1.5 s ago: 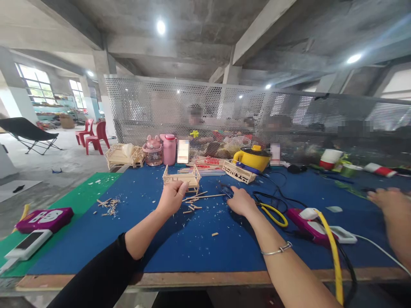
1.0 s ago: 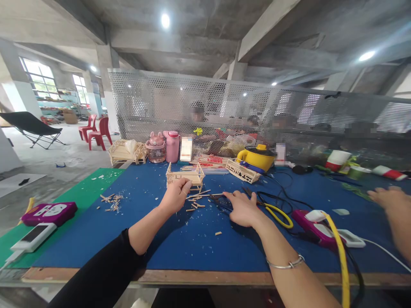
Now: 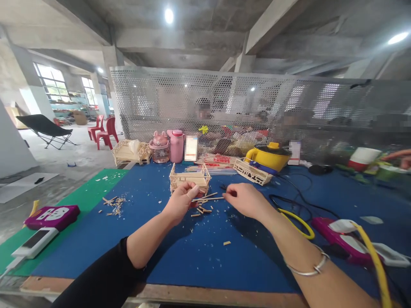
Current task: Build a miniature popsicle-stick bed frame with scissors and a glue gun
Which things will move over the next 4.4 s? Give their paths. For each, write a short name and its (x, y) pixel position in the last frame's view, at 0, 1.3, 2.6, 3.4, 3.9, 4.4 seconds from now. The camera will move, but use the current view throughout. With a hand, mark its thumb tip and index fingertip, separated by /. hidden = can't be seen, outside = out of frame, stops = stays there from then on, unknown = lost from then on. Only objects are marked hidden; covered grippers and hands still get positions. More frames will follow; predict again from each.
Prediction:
red-handled scissors: hidden (278, 220) (238, 204) (269, 214) stops
short wooden stick piece: (195, 189) (199, 185) (200, 188) (208, 199) (206, 194) (188, 184)
left hand: (202, 185)/(196, 190) (198, 183)/(201, 181) (205, 187)/(201, 185) (209, 199)/(205, 204) (208, 197)/(209, 199) (161, 170)/(167, 176)
right hand: (227, 194)/(231, 200) (256, 221)/(254, 213) (227, 199)/(227, 198) (208, 201)/(205, 207) (202, 201)/(205, 196) (189, 185)/(186, 186)

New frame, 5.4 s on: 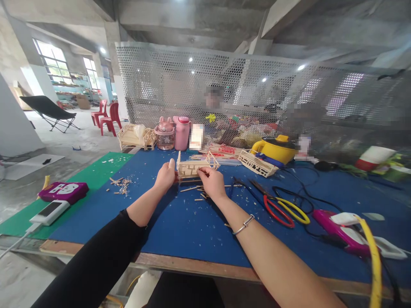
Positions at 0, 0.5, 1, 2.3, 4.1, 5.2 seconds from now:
blue hot glue gun: (272, 162) (272, 162) (272, 162) (272, 162) hidden (222, 172)

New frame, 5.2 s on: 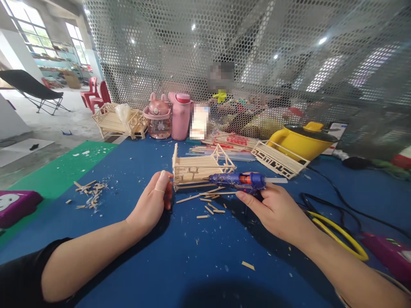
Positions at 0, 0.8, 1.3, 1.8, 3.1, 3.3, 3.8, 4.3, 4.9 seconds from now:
blue hot glue gun: (241, 181) (237, 183) (253, 186) (306, 149) (297, 157) stops
left hand: (167, 171)/(174, 180) (167, 171)/(174, 179) (168, 172)/(172, 176) (165, 166)/(165, 168) (190, 197)/(193, 192) (180, 185)/(177, 177) (178, 180)/(173, 173) (177, 180)/(172, 173) (207, 178)/(216, 151)
right hand: (238, 190)/(231, 186) (237, 190)/(231, 184) (251, 193)/(246, 182) (302, 151)/(309, 147) (215, 176)/(212, 176) (208, 175)/(204, 175) (204, 175)/(200, 176) (204, 178)/(202, 175) (231, 171)/(222, 158)

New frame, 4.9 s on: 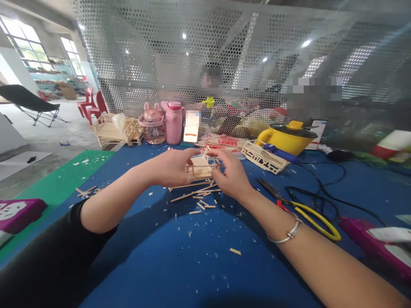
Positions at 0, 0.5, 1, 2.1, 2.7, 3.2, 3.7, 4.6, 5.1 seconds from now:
left hand: (195, 176)/(203, 152) (197, 174)/(204, 150) (195, 169)/(205, 150) (195, 169)/(205, 151) (195, 169)/(204, 150) (195, 170)/(203, 151) (195, 170)/(204, 152) (208, 175)/(208, 151) (154, 151)/(155, 148)
right hand: (217, 168)/(208, 157) (215, 178)/(204, 164) (215, 180)/(204, 166) (214, 180)/(204, 167) (214, 181)/(204, 167) (213, 181)/(204, 167) (213, 181)/(204, 167) (213, 181)/(203, 166) (242, 153)/(235, 154)

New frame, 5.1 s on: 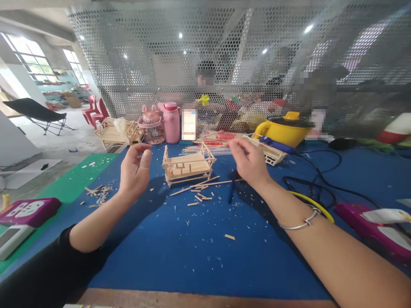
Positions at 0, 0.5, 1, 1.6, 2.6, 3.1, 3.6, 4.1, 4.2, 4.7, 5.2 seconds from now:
blue hot glue gun: (277, 145) (272, 143) (285, 127) (227, 172) (217, 173) (216, 174) (214, 176) (215, 174) (213, 174) (241, 164) (210, 171)
left hand: (150, 149)/(151, 146) (170, 155)/(168, 144) (190, 154)/(189, 151) (191, 158)/(190, 153) (191, 163)/(196, 151) (191, 164)/(196, 151) (191, 164)/(196, 152) (191, 164)/(196, 151) (191, 164)/(196, 151) (192, 146)/(191, 144) (152, 164)/(153, 158)
right hand: (231, 145)/(226, 147) (265, 151)/(272, 139) (271, 134)/(280, 141) (228, 181)/(226, 185) (220, 182)/(216, 174) (219, 182)/(215, 175) (218, 184)/(214, 176) (220, 183)/(216, 173) (221, 183)/(217, 173) (251, 174)/(252, 189) (225, 182)/(221, 169)

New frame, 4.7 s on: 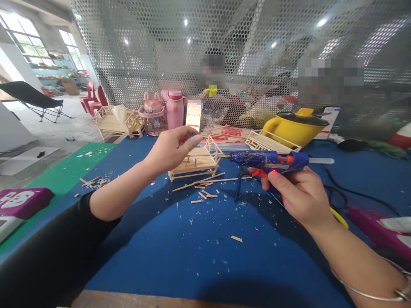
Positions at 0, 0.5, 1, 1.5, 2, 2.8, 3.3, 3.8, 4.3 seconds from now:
blue hot glue gun: (270, 162) (225, 167) (214, 166) (212, 166) (220, 173) (278, 139) stops
short wooden stick piece: hidden hidden hidden hidden hidden (212, 195) (212, 195) (209, 196) (212, 185)
left hand: (201, 139)/(198, 137) (155, 157)/(155, 151) (162, 162)/(163, 156) (163, 162)/(163, 156) (165, 164)/(163, 155) (166, 166)/(163, 153) (166, 166)/(163, 152) (165, 167)/(163, 152) (176, 177)/(177, 166)
right hand: (267, 174)/(267, 190) (236, 181)/(232, 166) (232, 179)/(227, 168) (232, 178)/(228, 167) (244, 182)/(244, 166) (282, 143)/(286, 143) (270, 146)/(274, 135) (214, 194)/(216, 198) (217, 182)/(216, 187)

